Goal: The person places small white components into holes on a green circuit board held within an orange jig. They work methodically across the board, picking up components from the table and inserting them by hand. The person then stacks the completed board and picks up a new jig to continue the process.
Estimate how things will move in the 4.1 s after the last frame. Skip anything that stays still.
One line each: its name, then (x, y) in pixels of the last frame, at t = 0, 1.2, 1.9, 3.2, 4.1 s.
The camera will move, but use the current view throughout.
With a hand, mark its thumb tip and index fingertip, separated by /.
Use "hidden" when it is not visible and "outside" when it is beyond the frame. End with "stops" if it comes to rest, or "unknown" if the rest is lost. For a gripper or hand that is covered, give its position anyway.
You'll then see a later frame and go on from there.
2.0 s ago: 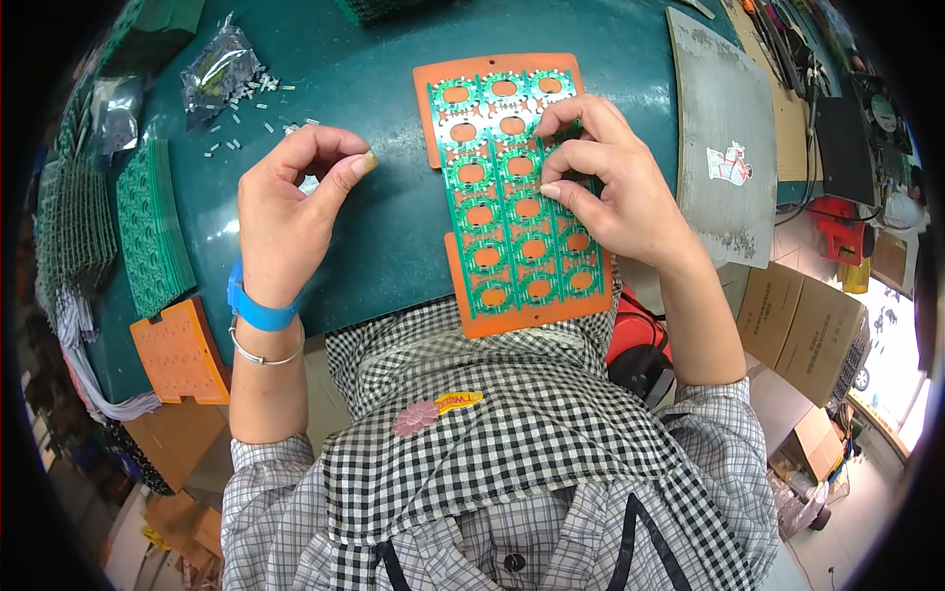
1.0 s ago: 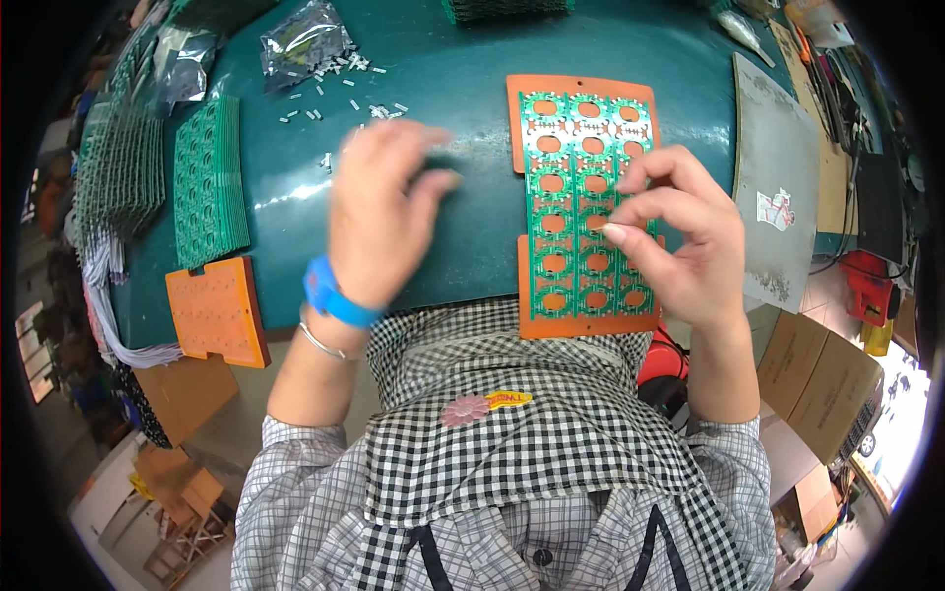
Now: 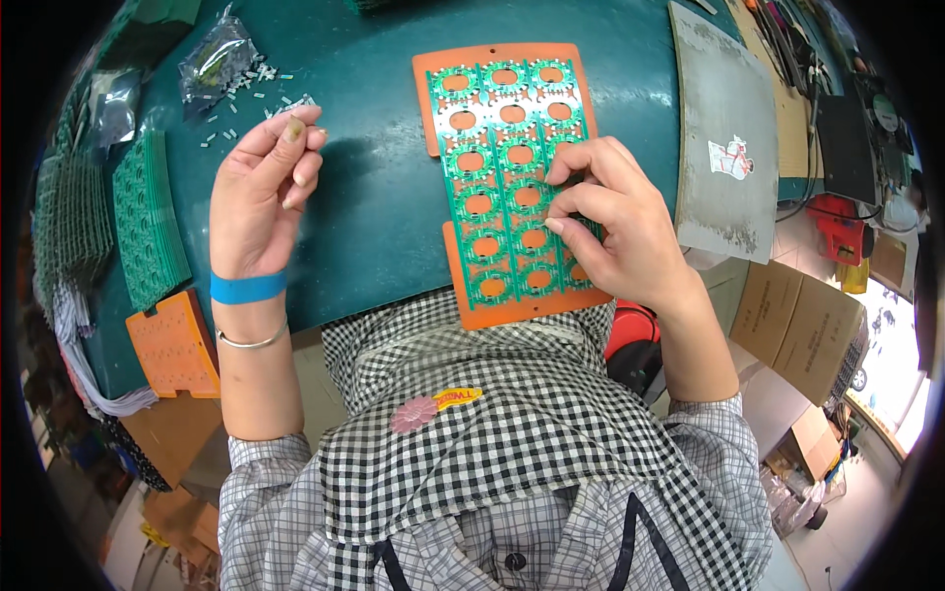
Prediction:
left hand: (291, 128)/(316, 113) (467, 238)/(464, 183) (366, 186)/(389, 136) (469, 207)/(479, 207) (440, 193)/(438, 199)
right hand: (560, 222)/(568, 216) (531, 237)/(535, 216) (564, 261)/(577, 256) (549, 157)/(561, 146) (560, 59)/(571, 52)

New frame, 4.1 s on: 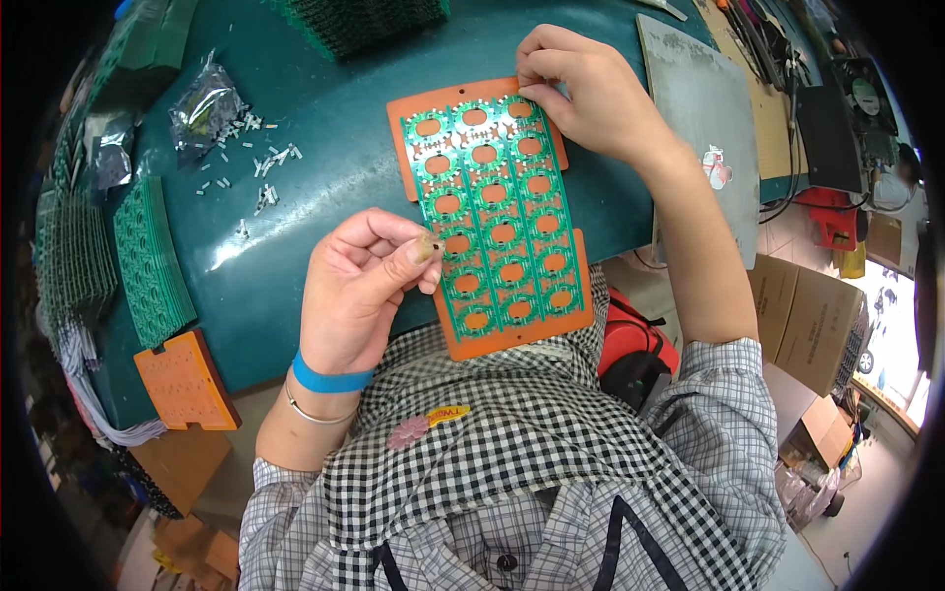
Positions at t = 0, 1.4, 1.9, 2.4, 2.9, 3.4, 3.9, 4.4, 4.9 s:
left hand: (418, 239)/(417, 243) (280, 183)/(265, 185) (283, 176)/(282, 175) (393, 209)/(394, 176) (454, 253)/(434, 180) (464, 295)/(467, 218) (419, 260)/(425, 253) (420, 237)/(425, 232) (448, 246)/(463, 232)
right hand: (529, 90)/(538, 82) (556, 130)/(564, 127) (545, 121)/(552, 120) (542, 136)/(547, 121) (477, 261)/(464, 237) (502, 271)/(505, 264) (556, 159)/(569, 154) (542, 169)/(541, 158) (479, 260)/(489, 248)

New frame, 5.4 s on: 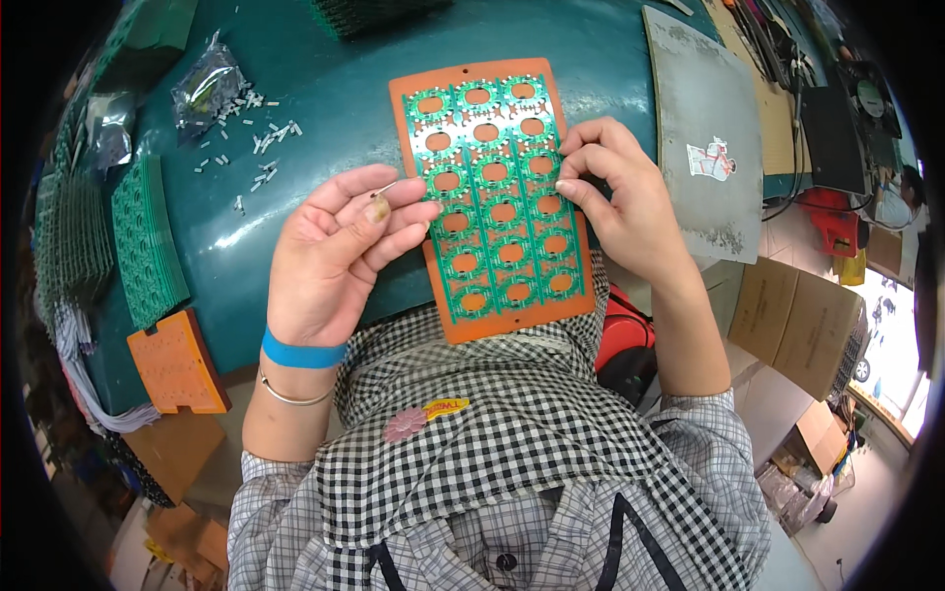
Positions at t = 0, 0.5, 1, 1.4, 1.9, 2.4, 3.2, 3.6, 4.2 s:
left hand: (374, 203)/(390, 166) (380, 210)/(404, 190) (445, 229)/(428, 150) (446, 252)/(431, 156) (238, 204)/(222, 206) (245, 160)/(241, 166) (320, 195)/(330, 190) (437, 231)/(465, 230) (262, 184)/(251, 182)
right hand: (564, 182)/(572, 172) (555, 184)/(561, 167) (546, 199)/(548, 182) (473, 246)/(478, 232) (578, 216)/(586, 207) (576, 222)/(585, 221) (568, 233)/(578, 218) (475, 247)/(483, 234) (578, 260)/(589, 254)

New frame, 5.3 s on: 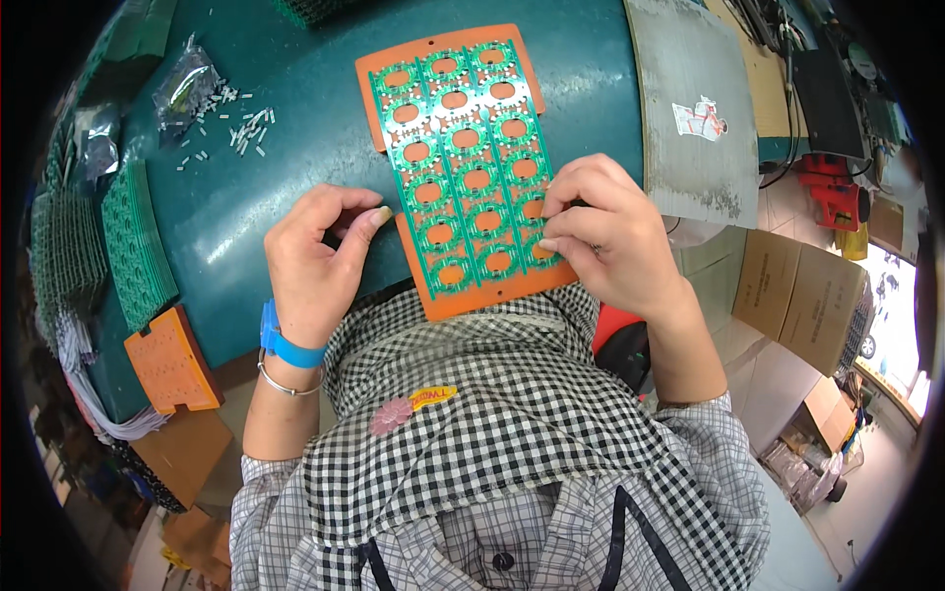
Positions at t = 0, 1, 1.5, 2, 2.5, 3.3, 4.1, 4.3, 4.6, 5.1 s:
green circuit board panel: (472, 160) (472, 160) (472, 160) (472, 160) (472, 160) (484, 126) outside stops
grey metal plate with sticker: (697, 100) (517, 150) (463, 166) (453, 174) (688, 100) (722, 91) stops
left hand: (375, 213)/(369, 201) (395, 201)/(368, 134) (370, 207)/(332, 144) (364, 215)/(336, 168) (366, 190)/(361, 171) (382, 165)/(374, 169) outside outside stops
right hand: (553, 235)/(564, 231) (647, 198)/(645, 148) (569, 165)/(588, 115) (563, 172)/(579, 123) (760, 137)/(756, 117) (585, 153)/(578, 122) outside outside stops

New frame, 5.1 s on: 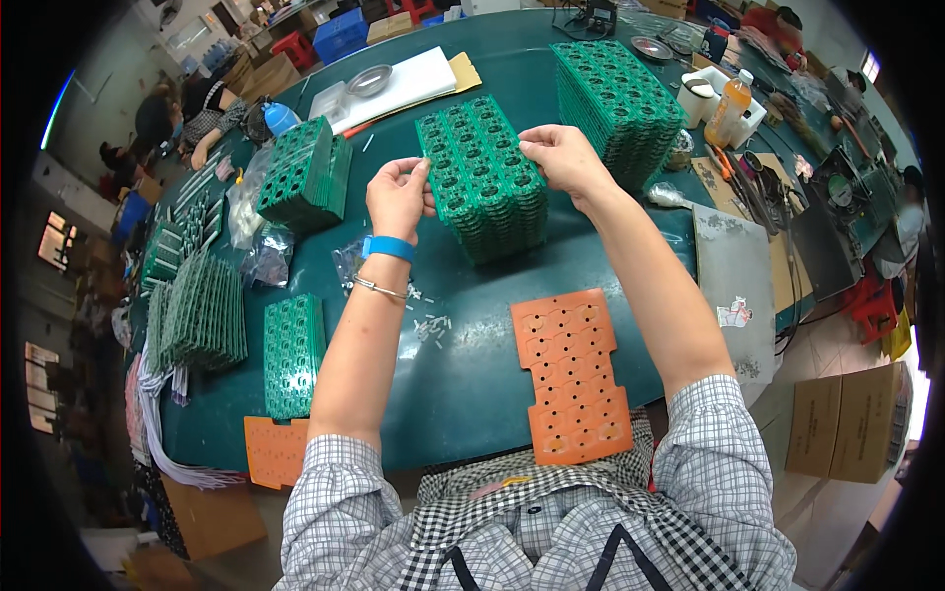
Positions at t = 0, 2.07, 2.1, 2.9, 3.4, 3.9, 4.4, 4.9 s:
orange perforated jig: (571, 374) (289, 341) (286, 342) (292, 341) (269, 154) (284, 157) (275, 162) (275, 162)
orange perforated jig with raised rim: (279, 451) (279, 451) (279, 451) (279, 451) (295, 453) (311, 454) (290, 466) (530, 372)
stack of bare green circuit boards: (294, 355) (294, 355) (294, 355) (320, 302) (298, 147) (316, 127) (307, 164) (307, 164)
left hand: (427, 160)/(424, 165) (240, 365)/(250, 360) (241, 354)/(255, 352) (290, 359)/(296, 351) (259, 460)/(234, 443) (304, 483)/(287, 489) (302, 496)/(277, 478) (450, 379)/(457, 349)
right hand: (519, 146)/(519, 142) (335, 369)/(337, 374) (321, 368)/(323, 373) (301, 359)/(315, 352) (286, 157)/(293, 154) (298, 160)/(312, 151) (310, 361)/(279, 307) (609, 341)/(603, 319)

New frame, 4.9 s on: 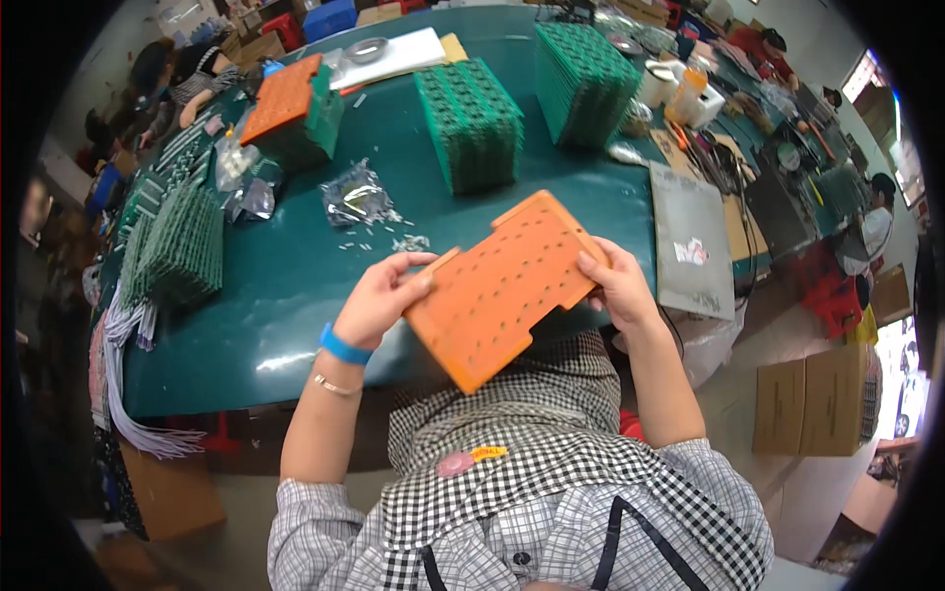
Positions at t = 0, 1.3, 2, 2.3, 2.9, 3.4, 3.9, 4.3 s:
orange perforated jig with raised rim: (505, 288) (543, 297) (551, 371) (534, 369) (522, 296) (511, 298) (503, 299) (502, 307)
left hand: (432, 281)/(438, 260) (477, 266)/(483, 252) (483, 427)/(503, 413) (477, 435)/(497, 421) (439, 291)/(455, 283) (423, 282)/(442, 275) (417, 287)/(439, 275) (414, 288)/(446, 276)
right hand: (579, 251)/(573, 241) (531, 419)/(512, 413) (633, 366)/(615, 352) (611, 373)/(601, 351) (626, 295)/(634, 260) (613, 273)/(616, 239) (521, 332)/(528, 275) (513, 289)/(515, 247)

